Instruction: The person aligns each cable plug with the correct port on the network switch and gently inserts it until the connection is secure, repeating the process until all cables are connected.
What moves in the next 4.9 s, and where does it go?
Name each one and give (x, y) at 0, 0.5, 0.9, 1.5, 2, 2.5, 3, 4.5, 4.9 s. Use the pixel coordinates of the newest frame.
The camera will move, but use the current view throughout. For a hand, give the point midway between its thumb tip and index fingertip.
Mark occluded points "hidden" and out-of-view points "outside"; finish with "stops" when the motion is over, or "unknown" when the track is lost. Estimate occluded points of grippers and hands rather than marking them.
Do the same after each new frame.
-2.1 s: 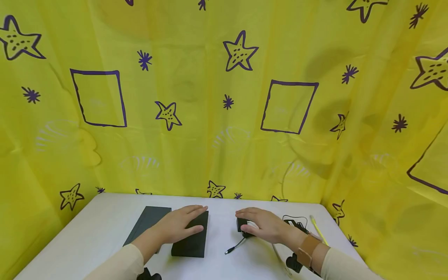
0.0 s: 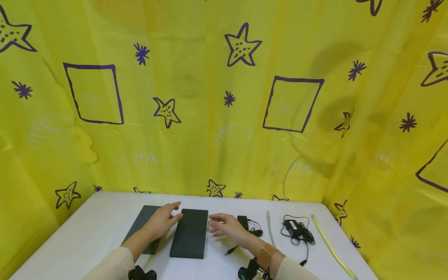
black network switch: (190, 233) (190, 233) (190, 233) (189, 233) (189, 232) (190, 234) (191, 238) (193, 248) (193, 248)
left hand: (184, 210) (182, 213) (182, 214) (182, 217) (183, 219) (183, 221) (184, 226) (185, 236) (186, 235)
right hand: (212, 221) (210, 225) (209, 228) (208, 231) (208, 231) (208, 233) (210, 237) (212, 248) (212, 248)

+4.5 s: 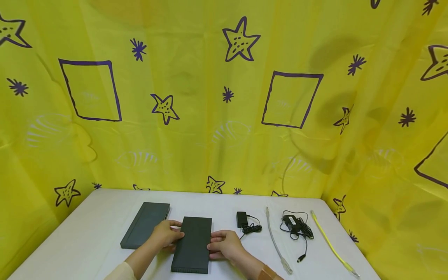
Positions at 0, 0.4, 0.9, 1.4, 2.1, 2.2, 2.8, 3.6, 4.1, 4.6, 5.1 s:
black network switch: (193, 244) (193, 244) (194, 242) (194, 241) (194, 241) (194, 241) (194, 240) (197, 239) stops
right hand: (212, 244) (212, 245) (212, 243) (213, 239) (218, 221) (217, 221) (217, 223) (221, 225) (218, 219) (218, 222) (222, 224)

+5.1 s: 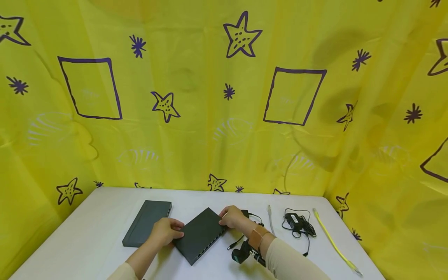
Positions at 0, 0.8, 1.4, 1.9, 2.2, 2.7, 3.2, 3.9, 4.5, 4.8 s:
left hand: (186, 233) (177, 243) (179, 240) (180, 232) (180, 230) (181, 227) (184, 224) stops
right hand: (223, 222) (220, 219) (222, 220) (225, 220) (226, 222) (227, 226) (228, 227) (229, 229) (233, 232) (237, 243)

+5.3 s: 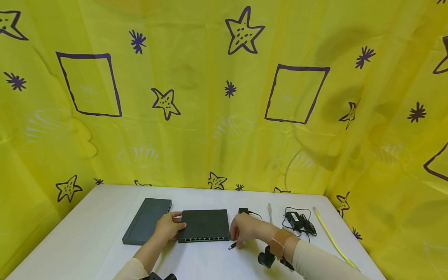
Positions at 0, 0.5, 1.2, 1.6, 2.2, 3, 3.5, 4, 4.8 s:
black wall-plug power adapter with cable: (244, 212) (243, 212) (246, 214) (248, 216) (249, 217) (251, 218) (252, 219) (254, 222) (256, 226)

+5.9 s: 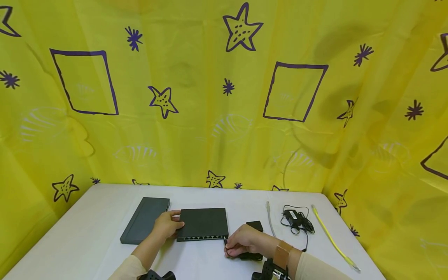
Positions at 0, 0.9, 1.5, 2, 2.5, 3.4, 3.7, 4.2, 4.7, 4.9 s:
right hand: (228, 249) (228, 246) (229, 243) (229, 242) (230, 242) (242, 223) (254, 219) (262, 222) (263, 227) (262, 228)

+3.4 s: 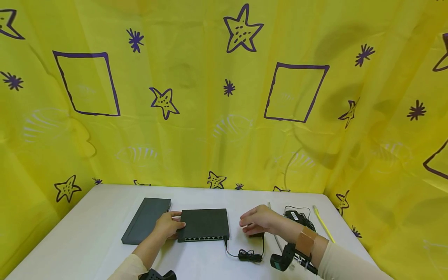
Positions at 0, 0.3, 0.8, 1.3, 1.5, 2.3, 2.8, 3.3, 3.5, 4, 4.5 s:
black wall-plug power adapter with cable: (255, 233) (255, 233) (255, 233) (255, 230) (255, 230) (255, 230) (254, 232) (253, 232) (252, 231) (248, 226) (239, 219)
right hand: (243, 223) (255, 220) (263, 223) (264, 227) (263, 229) (262, 231) (262, 231) (260, 231) (259, 229) (255, 223) (246, 215)

